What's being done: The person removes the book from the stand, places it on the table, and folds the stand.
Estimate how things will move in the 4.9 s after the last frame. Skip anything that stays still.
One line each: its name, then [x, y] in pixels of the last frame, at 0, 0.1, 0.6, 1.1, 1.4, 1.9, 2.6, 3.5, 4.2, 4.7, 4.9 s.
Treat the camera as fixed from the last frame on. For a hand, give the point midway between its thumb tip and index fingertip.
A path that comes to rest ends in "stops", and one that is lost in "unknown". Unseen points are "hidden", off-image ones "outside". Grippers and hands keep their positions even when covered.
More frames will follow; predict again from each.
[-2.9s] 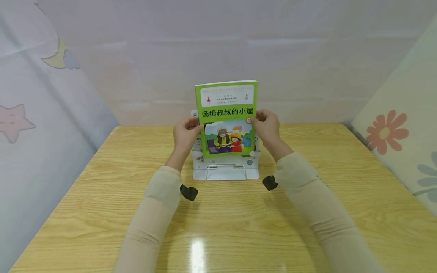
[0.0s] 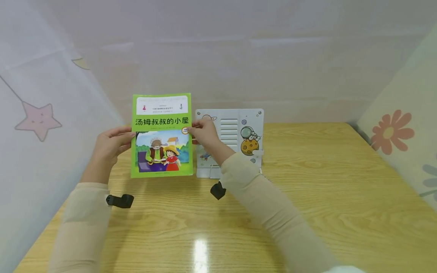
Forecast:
green picture book: [162, 135] [160, 138] [153, 149] [152, 157] [151, 161] [154, 166] stops
left hand: [135, 132] [133, 135] [130, 144] [130, 151] [132, 154] [138, 159] [138, 161] [136, 163] [136, 147] [147, 137] [151, 134]
right hand: [191, 127] [188, 130] [181, 141] [179, 150] [180, 155] [182, 161] [184, 163] [182, 163] [176, 159] [174, 150] [177, 145]

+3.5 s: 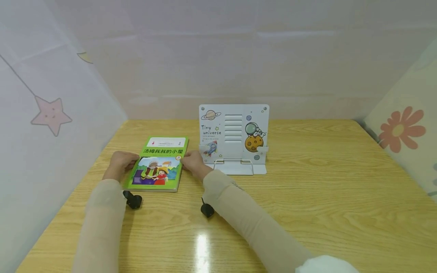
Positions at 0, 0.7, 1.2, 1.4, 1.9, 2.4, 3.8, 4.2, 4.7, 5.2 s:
left hand: [140, 159] [140, 142] [151, 133] [155, 130] [170, 127] [183, 128] [200, 136] [204, 139] [211, 143] [213, 144]
right hand: [186, 159] [179, 155] [178, 147] [181, 141] [200, 133] [219, 130] [268, 135] [273, 140] [266, 145] [264, 146]

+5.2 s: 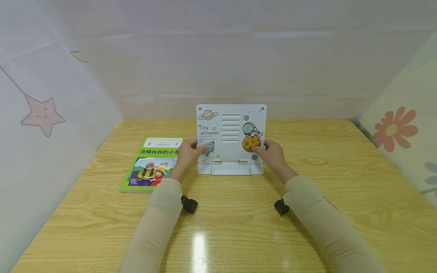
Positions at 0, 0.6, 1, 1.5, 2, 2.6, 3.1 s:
left hand: [210, 144] [210, 145] [211, 149] [210, 155] [212, 159] [213, 164] [216, 165]
right hand: [261, 146] [261, 148] [262, 148] [261, 144] [260, 141] [259, 136] [258, 133]

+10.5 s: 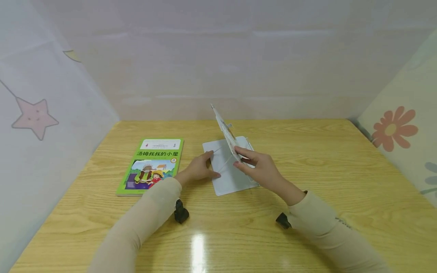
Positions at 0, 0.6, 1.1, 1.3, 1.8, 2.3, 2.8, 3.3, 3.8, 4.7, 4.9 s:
white folding book stand with space cartoons: [229, 154] [231, 154] [236, 153] [238, 153] [242, 151] stops
right hand: [239, 157] [243, 156] [252, 152] [256, 151] [263, 149] [269, 148] [271, 148] [271, 148] [270, 148] [268, 149] [266, 149]

